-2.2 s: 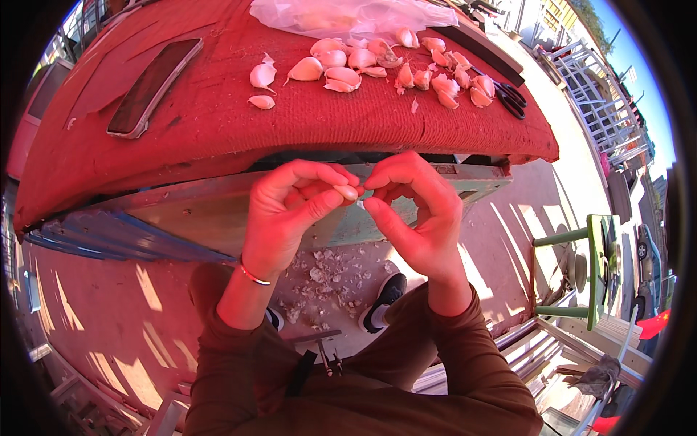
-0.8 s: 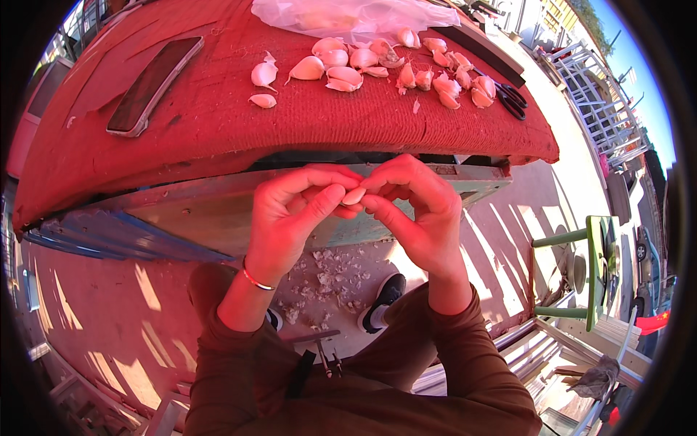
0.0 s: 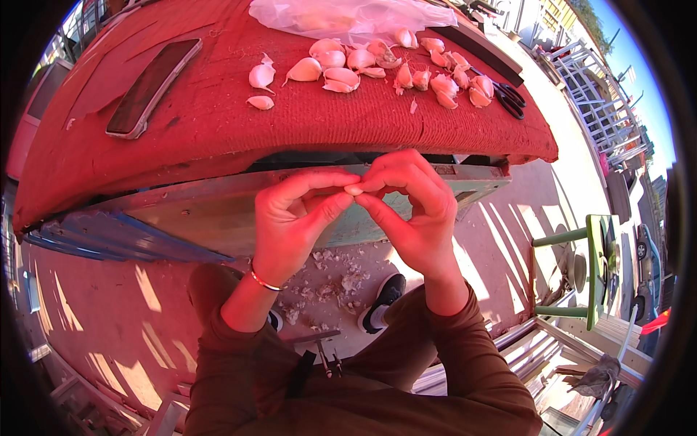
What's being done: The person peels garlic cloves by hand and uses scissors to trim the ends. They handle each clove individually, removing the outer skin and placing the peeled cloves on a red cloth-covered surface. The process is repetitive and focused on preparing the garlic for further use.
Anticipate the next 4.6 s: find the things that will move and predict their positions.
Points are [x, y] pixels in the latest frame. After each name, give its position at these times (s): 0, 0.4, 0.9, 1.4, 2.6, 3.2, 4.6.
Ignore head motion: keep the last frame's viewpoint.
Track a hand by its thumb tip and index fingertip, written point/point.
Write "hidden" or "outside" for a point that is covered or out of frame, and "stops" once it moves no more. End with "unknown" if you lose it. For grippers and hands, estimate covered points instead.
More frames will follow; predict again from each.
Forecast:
left hand: [347, 199]/[349, 176] [347, 200]/[347, 180] [345, 201]/[346, 183] [345, 202]/[347, 186] [325, 186]/[346, 169] [332, 196]/[346, 180] outside
right hand: [361, 198]/[365, 185] [364, 195]/[361, 187] [361, 207]/[361, 189] [362, 209]/[365, 193] [384, 195]/[378, 186] [357, 217]/[365, 204] [448, 194]/[458, 197]

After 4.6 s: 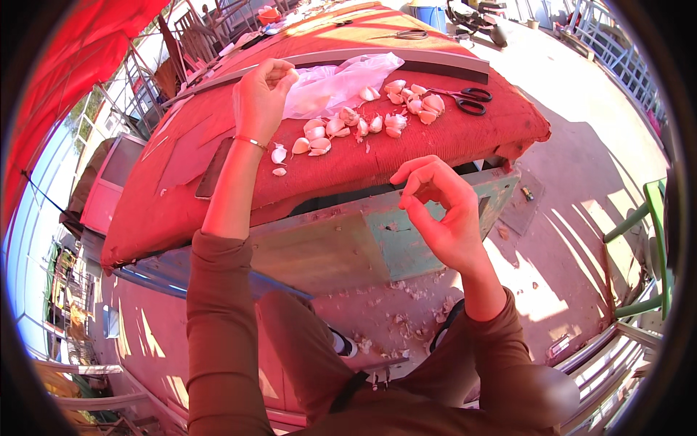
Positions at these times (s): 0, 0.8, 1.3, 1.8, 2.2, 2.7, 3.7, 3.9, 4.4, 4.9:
garlic clove with papery skin: [395, 97] [395, 97] [395, 97] [405, 117] [413, 134] [423, 159] [386, 200] stops
left hand: [294, 78]/[292, 72] [327, 78]/[328, 80] [359, 93]/[354, 86] [400, 101]/[402, 90] [417, 93]/[415, 90] [412, 170]/[405, 168] [365, 216]/[370, 214] stops
right hand: [409, 201]/[413, 201] [428, 179]/[429, 180] [419, 179]/[415, 170] [433, 173]/[429, 165] [454, 163]/[448, 157] [436, 173]/[431, 154] [385, 206]/[392, 204] [384, 206]/[393, 206] [389, 206]/[397, 204] [389, 200]/[396, 199]

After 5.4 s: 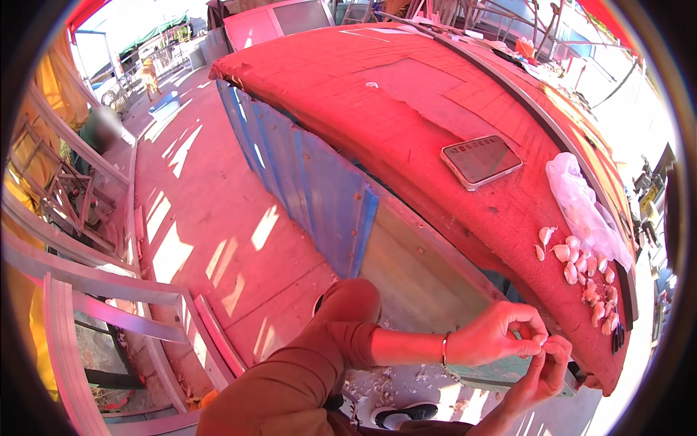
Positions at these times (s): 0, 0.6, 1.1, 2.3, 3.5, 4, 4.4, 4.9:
garlic clove with papery skin: [540, 341] [543, 320] [546, 345] [543, 347] [525, 337] stops
left hand: [538, 349]/[539, 340] [538, 329]/[543, 321] [532, 352]/[541, 341] [531, 351]/[539, 344] [523, 329]/[532, 325] stops
right hand: [541, 346]/[542, 349] [545, 348]/[541, 349] [547, 348]/[541, 350] [547, 348]/[540, 353] [527, 344]/[538, 335] [524, 343]/[536, 338] [522, 343]/[534, 341] [526, 341]/[538, 335]

